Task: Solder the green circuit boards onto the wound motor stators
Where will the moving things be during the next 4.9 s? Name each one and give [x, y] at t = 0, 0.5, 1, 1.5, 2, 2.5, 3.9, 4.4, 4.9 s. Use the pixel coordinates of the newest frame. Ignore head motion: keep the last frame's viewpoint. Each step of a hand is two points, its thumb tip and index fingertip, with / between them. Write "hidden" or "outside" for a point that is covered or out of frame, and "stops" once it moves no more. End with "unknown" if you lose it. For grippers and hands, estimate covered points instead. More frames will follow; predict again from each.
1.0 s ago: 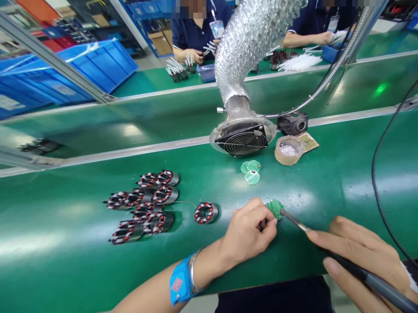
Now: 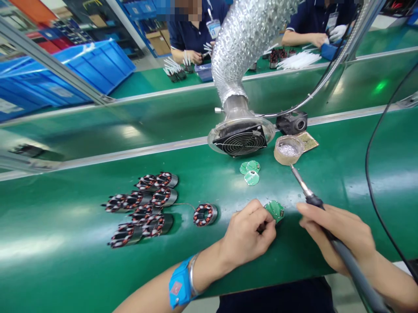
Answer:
soldering iron: [333, 237] [301, 221] [304, 222] [295, 216] [322, 232] [328, 252] [302, 219] [294, 221] [290, 215]
wound stator with green circuit board: [274, 212] [273, 213] [276, 213] [272, 214] [274, 212] [274, 211] [268, 220] [266, 215] [266, 215]
left hand: [270, 222]/[271, 228] [275, 237]/[276, 237] [273, 217]/[271, 219] [269, 215]/[266, 218] [265, 215]/[265, 217] [264, 215]/[264, 217] [265, 223]/[266, 216] [262, 224]/[261, 212] [260, 223]/[259, 215]
right hand: [311, 225]/[299, 214] [286, 219]/[275, 209] [283, 219]/[277, 206] [277, 205]/[264, 203] [294, 213]/[276, 193] [305, 239]/[284, 231] [275, 215]/[270, 213] [275, 221]/[264, 213] [274, 225]/[265, 211]

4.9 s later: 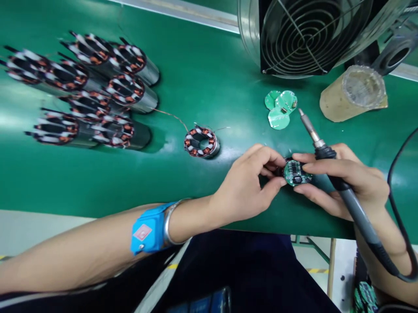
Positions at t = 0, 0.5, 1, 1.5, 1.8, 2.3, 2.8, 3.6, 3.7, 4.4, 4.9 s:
soldering iron: [341, 185] [346, 187] [321, 191] [313, 193] [316, 194] [323, 195] [336, 198] [344, 188] [356, 188] [353, 190] [351, 185]
wound stator with green circuit board: [294, 172] [296, 174] [293, 176] [295, 177] [292, 174] [297, 173] [303, 184] [307, 164] [306, 169] [299, 163] [266, 146]
left hand: [280, 179]/[284, 169] [297, 192]/[297, 171] [292, 186]/[304, 161] [298, 188]/[300, 164] [288, 195]/[295, 155] [291, 168]/[283, 168] [306, 188]/[292, 170] [317, 172]/[309, 141] [313, 160]/[309, 148] [286, 146]/[303, 161] [257, 161]/[274, 118]
right hand: [297, 187]/[301, 168] [296, 200]/[310, 159] [287, 186]/[303, 165] [292, 185]/[307, 158] [287, 184]/[308, 156] [288, 183]/[311, 159] [291, 195]/[316, 172] [301, 177]/[322, 148] [317, 174]/[330, 148] [313, 176]/[326, 147] [318, 175]/[334, 157]

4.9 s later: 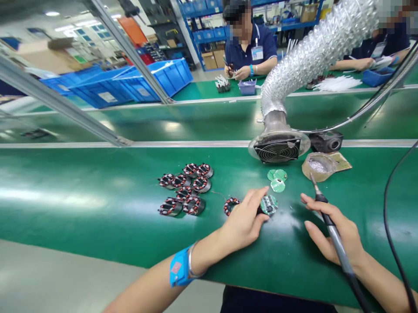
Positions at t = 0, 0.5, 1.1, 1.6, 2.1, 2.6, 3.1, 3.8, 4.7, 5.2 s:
soldering iron: [331, 228] [324, 233] [309, 246] [316, 247] [319, 248] [333, 242] [336, 252] [335, 245] [365, 305] [361, 308]
wound stator with green circuit board: [268, 205] [246, 186] stops
wound motor stator: [231, 206] [231, 206] [291, 235] [299, 239] [301, 238] [299, 227] [295, 230] [300, 230] stops
round green circuit board: [278, 186] [278, 186] [278, 186] [278, 186] [281, 186] [295, 211] [302, 229] stops
left hand: [265, 217]/[270, 189] [240, 201]/[238, 173] [288, 225]/[283, 229] [286, 232]/[279, 215] [281, 192]/[277, 184] [295, 214]/[294, 184] [287, 223]/[288, 224] [294, 231]/[292, 234] [290, 230]/[290, 235] [288, 231]/[290, 234]
right hand: [310, 224]/[310, 208] [306, 224]/[302, 212] [288, 247]/[288, 221] [294, 249]/[296, 223] [297, 245]/[298, 222] [306, 233]/[308, 215] [307, 240]/[310, 220] [311, 231]/[309, 221] [342, 279]/[325, 256] [338, 282]/[322, 258]

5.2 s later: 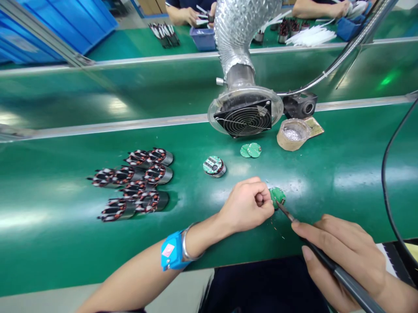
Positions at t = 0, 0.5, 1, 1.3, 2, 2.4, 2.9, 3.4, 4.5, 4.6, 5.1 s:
soldering iron: [330, 265] [338, 267] [303, 218] [312, 215] [312, 229] [344, 259] [339, 257] [320, 211] [287, 210] [293, 208] [336, 227]
left hand: [265, 204]/[266, 208] [265, 205]/[265, 208] [261, 208]/[270, 201] [279, 211]/[274, 210] [271, 209]/[272, 211] [269, 208]/[272, 213] [269, 207]/[271, 211] [271, 213]/[274, 210] [269, 194]/[265, 200] [269, 196]/[265, 199] [267, 197]/[267, 200]
right hand: [310, 244]/[296, 228] [320, 244]/[303, 231] [284, 206]/[276, 199] [289, 209]/[286, 200] [299, 216]/[284, 210] [330, 247]/[312, 234] [324, 244]/[307, 229] [297, 211]/[292, 202] [281, 198]/[263, 187] [284, 197]/[267, 186] [315, 219]/[299, 211]

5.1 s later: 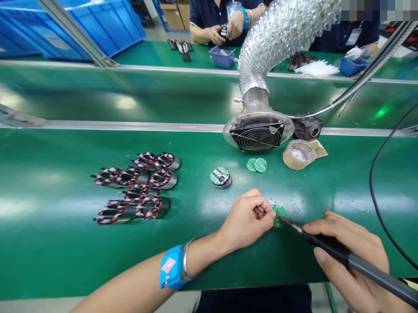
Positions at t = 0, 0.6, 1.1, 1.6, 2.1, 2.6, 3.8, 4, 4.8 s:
soldering iron: [345, 257] [344, 255] [338, 211] [308, 221] [305, 230] [308, 223] [293, 224] [293, 223] [293, 233]
left hand: [271, 215]/[271, 219] [268, 215]/[270, 220] [270, 218]/[270, 218] [272, 224]/[270, 214] [267, 221]/[269, 212] [270, 219]/[271, 212] [278, 224]/[285, 209] [279, 224]/[286, 208] [286, 226]/[283, 210]
right hand: [322, 246]/[307, 236] [323, 246]/[307, 240] [312, 194]/[307, 184] [281, 210]/[278, 209] [283, 224]/[276, 211] [280, 219]/[282, 207] [277, 227]/[280, 206] [279, 227]/[283, 206] [287, 226]/[285, 204]

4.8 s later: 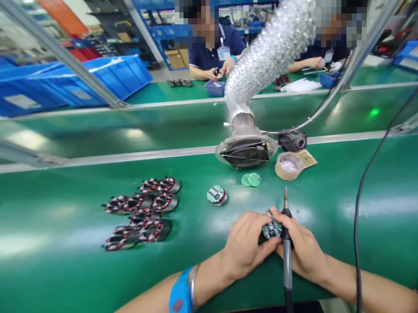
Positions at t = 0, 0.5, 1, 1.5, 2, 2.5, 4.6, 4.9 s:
soldering iron: [287, 243] [306, 235] [302, 238] [297, 241] [304, 239] [291, 229] hidden [283, 210]
wound motor stator: [272, 230] [279, 220] [277, 227] [275, 228] [278, 236] [270, 223] hidden hidden
round green circuit board: [272, 228] [281, 221] [278, 228] [276, 229] [280, 235] [269, 220] hidden hidden
cluster of wound motor stators: [142, 214] [142, 214] [142, 214] [142, 214] [142, 214] [142, 214] [151, 209] [165, 215]
left hand: [279, 237]/[275, 221] [263, 215]/[263, 224] [266, 230]/[264, 234] [268, 225]/[265, 232] [276, 238]/[268, 225] [277, 252]/[268, 213] [152, 169]/[175, 170] [187, 199]/[205, 193]
right hand: [282, 238]/[275, 215] [280, 231]/[287, 215] [277, 237]/[283, 220] [285, 234]/[277, 231] [281, 249]/[282, 222] [272, 235]/[274, 214] unknown

